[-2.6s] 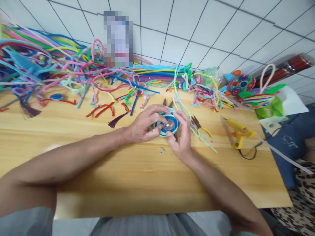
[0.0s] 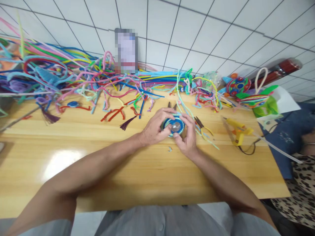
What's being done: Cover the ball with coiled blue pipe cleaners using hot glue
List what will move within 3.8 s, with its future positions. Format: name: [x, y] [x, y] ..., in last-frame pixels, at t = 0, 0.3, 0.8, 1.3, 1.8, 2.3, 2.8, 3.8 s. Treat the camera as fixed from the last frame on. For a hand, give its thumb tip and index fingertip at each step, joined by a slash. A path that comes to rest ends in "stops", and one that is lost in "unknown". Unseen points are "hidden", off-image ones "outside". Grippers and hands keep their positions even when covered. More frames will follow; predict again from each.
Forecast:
left hand: [171, 126]/[175, 121] [173, 127]/[177, 115] [173, 127]/[174, 113] stops
right hand: [174, 133]/[179, 117] [172, 135]/[178, 118] [173, 135]/[179, 118] [172, 136]/[178, 120] [172, 135]/[182, 118] [172, 135]/[181, 117] [169, 134]/[180, 117] [203, 111]/[203, 106]

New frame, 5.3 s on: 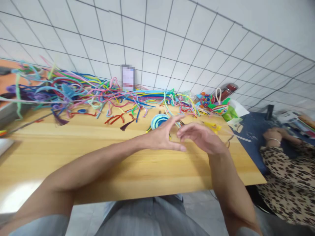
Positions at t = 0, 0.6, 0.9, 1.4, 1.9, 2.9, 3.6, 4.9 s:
left hand: [183, 148]/[186, 120] [152, 101]/[151, 106] [186, 165]/[191, 156] [120, 109]/[121, 111] [110, 103]/[114, 98] [117, 94]/[119, 92] unknown
right hand: [204, 134]/[183, 132] [182, 137]/[174, 135] unknown

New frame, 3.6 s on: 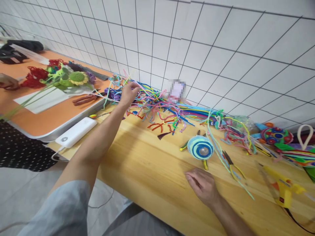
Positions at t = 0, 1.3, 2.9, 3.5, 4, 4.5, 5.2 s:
light blue pipe cleaner: hidden hidden hidden hidden [128, 69] [138, 78] [147, 81]
right hand: [188, 174]/[185, 177] [188, 173]/[185, 176] [188, 171]/[184, 175] [188, 171]/[184, 174] [188, 171]/[185, 174] [187, 178]/[183, 180] [145, 99]/[152, 93]

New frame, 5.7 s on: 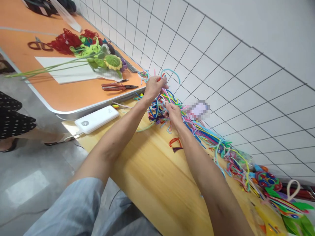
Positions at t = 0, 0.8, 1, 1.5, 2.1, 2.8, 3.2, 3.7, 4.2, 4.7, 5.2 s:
light blue pipe cleaner: [172, 73] [194, 104] [209, 110] [241, 150] [234, 186] [245, 203] [240, 205] [239, 202] [236, 205] [232, 202] [234, 201]
left hand: [165, 79]/[166, 85] [162, 109]/[161, 104] [159, 105]/[158, 104] [204, 127]/[202, 124] [230, 186]/[212, 183] [228, 213]/[216, 211] [228, 222]/[214, 217] [223, 222]/[209, 217] [222, 222]/[207, 216] [218, 214]/[208, 211] [214, 208]/[205, 204]
right hand: [163, 100]/[162, 106] [186, 110]/[184, 111] [201, 115]/[198, 115] [247, 157]/[245, 152] [244, 193]/[242, 191] [250, 199]/[249, 198] [246, 198]/[246, 195] [241, 195]/[240, 194] [256, 199]/[251, 197] [256, 200]/[251, 195] [261, 202]/[258, 205]

